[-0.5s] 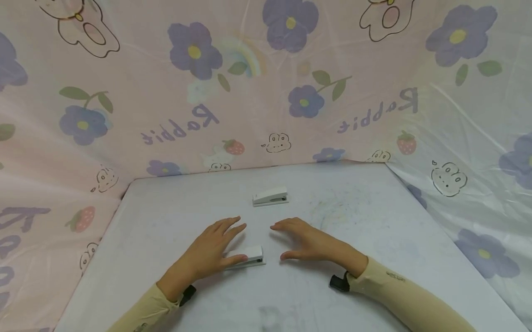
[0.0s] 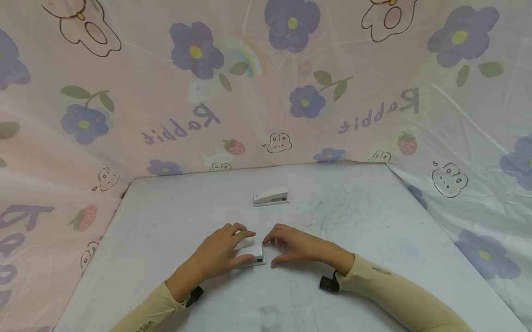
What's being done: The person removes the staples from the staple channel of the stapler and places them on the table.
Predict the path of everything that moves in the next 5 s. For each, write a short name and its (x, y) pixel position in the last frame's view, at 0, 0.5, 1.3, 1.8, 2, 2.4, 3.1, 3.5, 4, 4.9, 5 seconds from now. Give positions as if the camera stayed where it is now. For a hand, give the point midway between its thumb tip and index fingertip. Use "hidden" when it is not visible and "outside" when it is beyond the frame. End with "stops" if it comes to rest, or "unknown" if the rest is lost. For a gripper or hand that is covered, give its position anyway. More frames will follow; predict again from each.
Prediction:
white stapler: (248, 256) (248, 256) (253, 254) (244, 251) (244, 253) (240, 252) stops
left hand: (256, 249) (259, 256) (260, 256) (251, 247) (246, 246) (229, 244) (208, 245) (212, 254) (222, 260) (231, 257) (234, 256)

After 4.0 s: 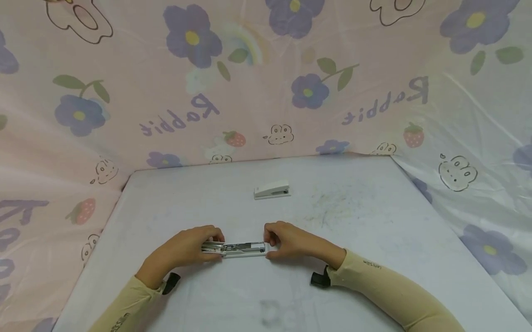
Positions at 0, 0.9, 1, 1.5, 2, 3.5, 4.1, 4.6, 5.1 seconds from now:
white stapler: (235, 248) (237, 248) (237, 248) (239, 248) (239, 248) (244, 249) stops
left hand: (223, 255) (232, 251) (235, 251) (244, 253) (247, 254) (248, 253) (248, 248) stops

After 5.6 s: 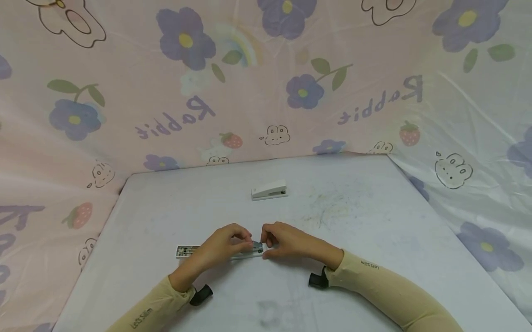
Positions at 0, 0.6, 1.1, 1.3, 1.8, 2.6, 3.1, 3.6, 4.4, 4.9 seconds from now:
strip of silver staples: (256, 245) (255, 243) (255, 244) (254, 243) (250, 246) (249, 266) (246, 270) stops
left hand: (253, 248) (258, 245) (256, 245) (254, 246) (247, 248) (248, 269) (242, 273) (240, 274) (242, 270) (251, 239)
right hand: (265, 253) (266, 253) (266, 253) (266, 253) (266, 253) (266, 253) (266, 253) (266, 253) (266, 252) (278, 221)

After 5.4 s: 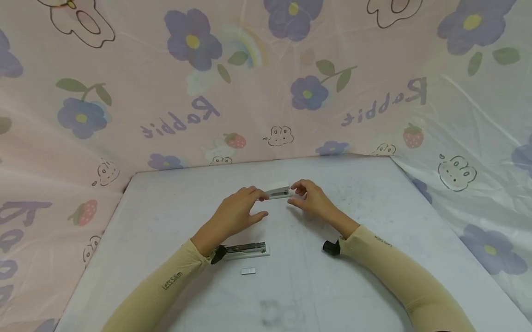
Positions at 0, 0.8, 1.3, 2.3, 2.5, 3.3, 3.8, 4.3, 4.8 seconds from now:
left hand: (269, 208) (277, 188) (284, 188) (282, 190) (282, 190) (282, 187) (276, 182) (265, 183) (253, 184)

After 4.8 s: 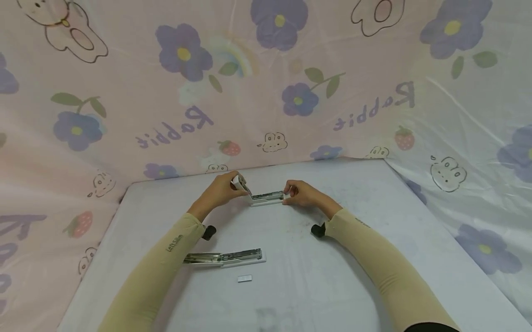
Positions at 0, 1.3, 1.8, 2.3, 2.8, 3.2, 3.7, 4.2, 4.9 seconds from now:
left hand: (247, 190) (256, 194) (268, 196) (271, 197) stops

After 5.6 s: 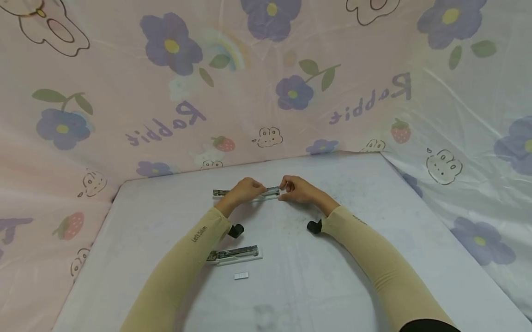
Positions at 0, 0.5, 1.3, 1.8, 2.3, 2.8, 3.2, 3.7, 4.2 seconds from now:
strip of silver staples: (271, 190) (271, 190) (272, 190) (272, 189) (271, 188) (268, 203) (262, 208) (258, 210) (258, 210)
left hand: (267, 190) (269, 192) (272, 190) (275, 188) (271, 188) (267, 201) (263, 207) (256, 213) (253, 212)

